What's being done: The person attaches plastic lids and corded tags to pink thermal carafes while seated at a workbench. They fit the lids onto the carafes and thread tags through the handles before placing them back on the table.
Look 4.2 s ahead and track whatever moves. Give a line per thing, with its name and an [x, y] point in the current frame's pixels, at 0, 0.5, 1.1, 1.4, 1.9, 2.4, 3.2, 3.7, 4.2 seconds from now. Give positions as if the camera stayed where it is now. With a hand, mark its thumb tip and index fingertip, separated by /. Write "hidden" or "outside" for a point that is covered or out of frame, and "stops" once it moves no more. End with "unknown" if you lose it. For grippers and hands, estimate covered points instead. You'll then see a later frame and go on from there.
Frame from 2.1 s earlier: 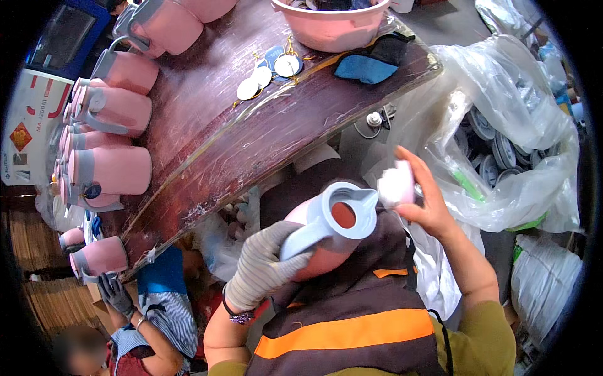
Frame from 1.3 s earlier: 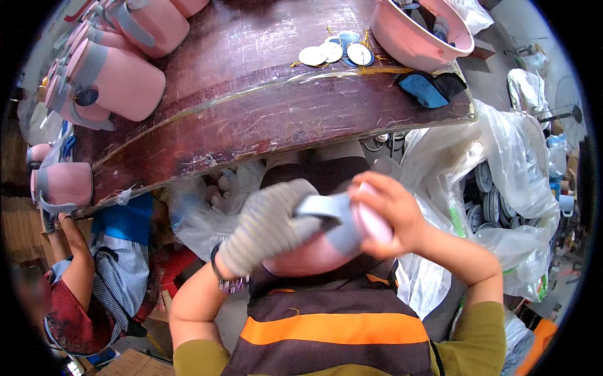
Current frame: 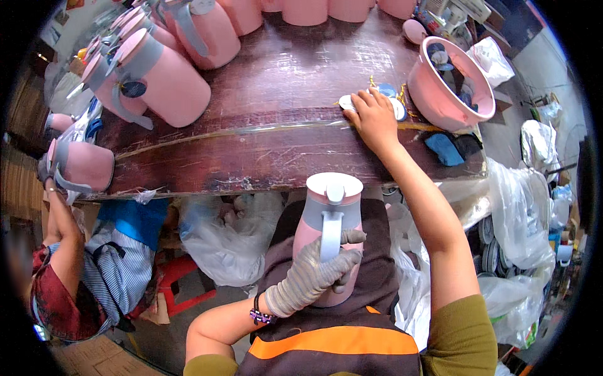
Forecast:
pink carafe with grey handle: [328, 246] [329, 242] [329, 243] [329, 243] [324, 245] [194, 168] [104, 132] stops
pink carafe lid: [334, 185] [332, 179] [335, 176] [335, 176] [330, 181] [142, 88] [69, 114] stops
round tag with yellow cord: [349, 102] [347, 239] [298, 229] [327, 244] [370, 196] [148, 151] [88, 120] stops
pink carafe with grey handle: [304, 11] [304, 11] [304, 11] [304, 11] [304, 11] [304, 11] [304, 11] outside [280, 137]
left hand: [355, 256]/[359, 239] [322, 246]/[321, 226] [292, 237]/[286, 226] [328, 255]/[328, 234] [336, 256]/[336, 253] [189, 226]/[166, 182] [193, 164]/[185, 152] [195, 170]/[190, 155] [235, 191]/[246, 180]
right hand: [349, 108]/[357, 95] [359, 236]/[355, 228] [381, 235]/[368, 226] [335, 249]/[330, 212] [377, 188]/[377, 180] [334, 253]/[328, 249] [337, 159]/[334, 152] outside [347, 224]/[345, 220]

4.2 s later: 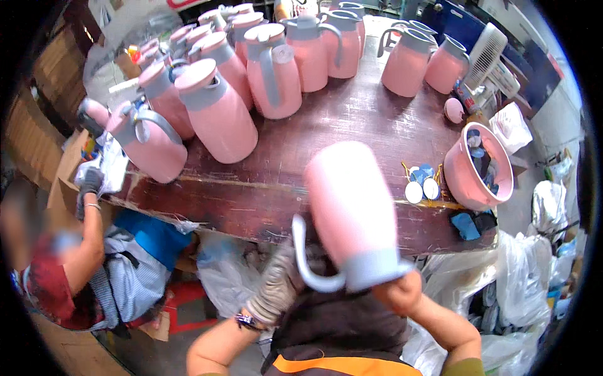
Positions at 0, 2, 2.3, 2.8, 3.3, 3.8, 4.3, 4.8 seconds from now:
pink carafe with grey handle: [352, 214] [388, 321] [387, 315] [388, 316] [387, 334] [385, 342] [386, 337] [416, 356]
grey round base cap: hidden [408, 291] [411, 287] [406, 286] [406, 311] [401, 321] [418, 322] hidden
left hand: [291, 248]/[299, 238] [350, 327]/[344, 322] [352, 329]/[347, 322] [357, 337]/[353, 330] [353, 338]/[348, 328] [353, 315]/[352, 304] [333, 348]/[323, 347] [331, 335]/[335, 313]
right hand: [382, 288]/[382, 285] [411, 320]/[421, 306] [409, 318]/[416, 308] [411, 316]/[415, 308] [404, 326]/[412, 295] [400, 333]/[402, 312] [414, 331]/[421, 309] [408, 306]/[398, 315]

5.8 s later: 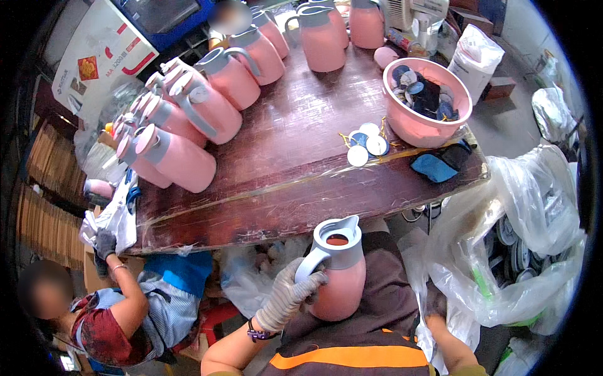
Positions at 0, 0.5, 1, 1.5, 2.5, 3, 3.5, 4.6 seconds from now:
pink carafe with grey handle: [336, 273] [337, 273] [334, 274] [340, 272] [348, 271] [340, 275] [337, 278] [334, 281]
left hand: [326, 276]/[323, 271] [324, 276]/[323, 270] [325, 282]/[324, 277] [321, 281]/[319, 274] [321, 281]/[319, 270] [329, 284]/[325, 276] [331, 283]/[330, 271] [333, 300]/[334, 285]
right hand: [428, 310]/[434, 306] [435, 296]/[441, 290] [440, 286]/[447, 278] [442, 292]/[445, 284] [425, 291]/[437, 284] [416, 292]/[422, 284] [415, 304]/[425, 293] [416, 267]/[428, 248]

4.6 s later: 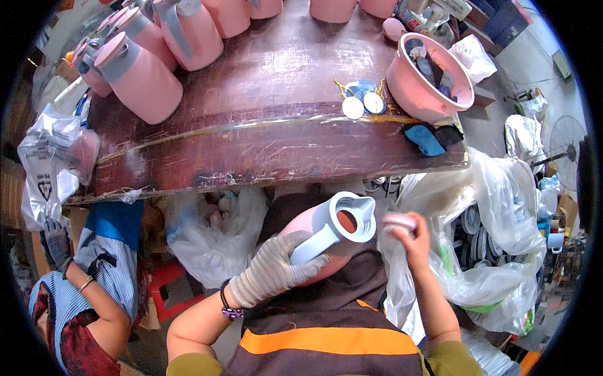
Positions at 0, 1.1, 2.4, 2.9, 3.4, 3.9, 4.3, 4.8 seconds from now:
pink carafe with grey handle: [322, 240] [318, 249] [298, 270] [306, 248] [304, 234] stops
pink carafe lid: [399, 225] [363, 236] [327, 269] [351, 224] [299, 170] stops
round tag with yellow cord: [352, 107] [352, 107] [352, 107] [352, 107] [342, 109] [328, 229] [334, 219] [331, 216]
left hand: [324, 263]/[320, 244] [311, 264]/[321, 230] [301, 228]/[303, 220] [334, 284]/[332, 272] [321, 225]/[332, 227] [304, 243]/[306, 225] [287, 230]/[290, 220] [236, 216]/[252, 203]
right hand: [395, 232]/[405, 214] [348, 258]/[365, 204] [344, 318]/[319, 280] [353, 260]/[337, 211] [340, 118]/[348, 104] [337, 232]/[328, 218] [341, 225]/[333, 214] [345, 216]/[337, 211]

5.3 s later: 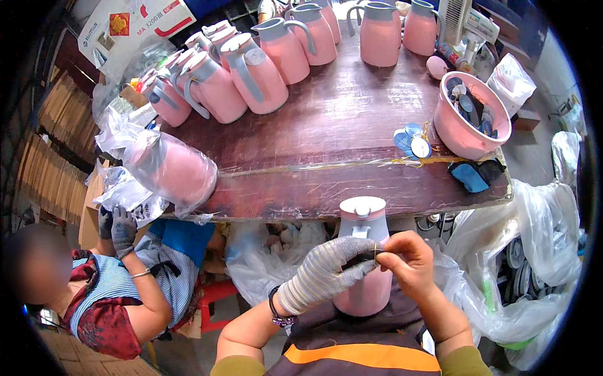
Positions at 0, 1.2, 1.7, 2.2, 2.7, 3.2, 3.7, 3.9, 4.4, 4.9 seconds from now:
pink carafe with grey handle: [363, 263] [366, 285] [348, 275] [208, 139] [211, 121] stops
pink carafe lid: [363, 207] [383, 242] [362, 221] [172, 111] [175, 94] stops
round tag with yellow cord: [363, 257] [348, 287] [336, 255] hidden hidden hidden hidden hidden hidden hidden
pink carafe with grey handle: [283, 52] [283, 52] [283, 52] [283, 52] [283, 52] [327, 54] [304, 85] [317, 155] [362, 240] [353, 241]
grey round base cap: hidden hidden hidden hidden hidden hidden hidden hidden [498, 253] [434, 248]
left hand: [371, 266]/[374, 245] [312, 214]/[308, 213] [333, 289]/[338, 271] [215, 167]/[215, 163] [328, 79]/[330, 62] [320, 41]/[299, 41] [277, 89]/[270, 74] [267, 133]/[277, 126] [317, 218]/[331, 214] [304, 225]/[322, 226]
right hand: [379, 260]/[383, 251] [369, 272]/[383, 247] [399, 259]/[408, 227] [397, 259]/[396, 248] [395, 251]/[395, 247] [394, 248]/[394, 244] [509, 259]/[508, 256] [507, 266]/[517, 255] [497, 273]/[502, 258] [424, 299]/[432, 272]

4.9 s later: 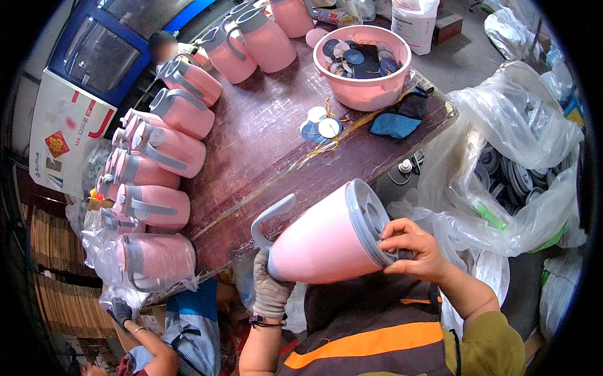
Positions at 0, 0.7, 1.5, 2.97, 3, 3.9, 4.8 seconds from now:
pink carafe with grey handle: [320, 240] [311, 235] [318, 256] [332, 271] [332, 270] [340, 264] [355, 266]
grey round base cap: [370, 222] [358, 209] hidden hidden hidden hidden hidden
left hand: [259, 253]/[278, 244] [248, 251]/[264, 241] [254, 270]/[240, 250] [312, 265]/[305, 256] [310, 266]/[303, 257] [320, 258]/[308, 246] [350, 262]/[348, 244]
right hand: [386, 273]/[380, 246] [372, 254]/[366, 230] [386, 225]/[372, 237] [388, 254]/[388, 251] [390, 255]/[391, 253] [430, 241]/[429, 233] [452, 210]/[441, 195]

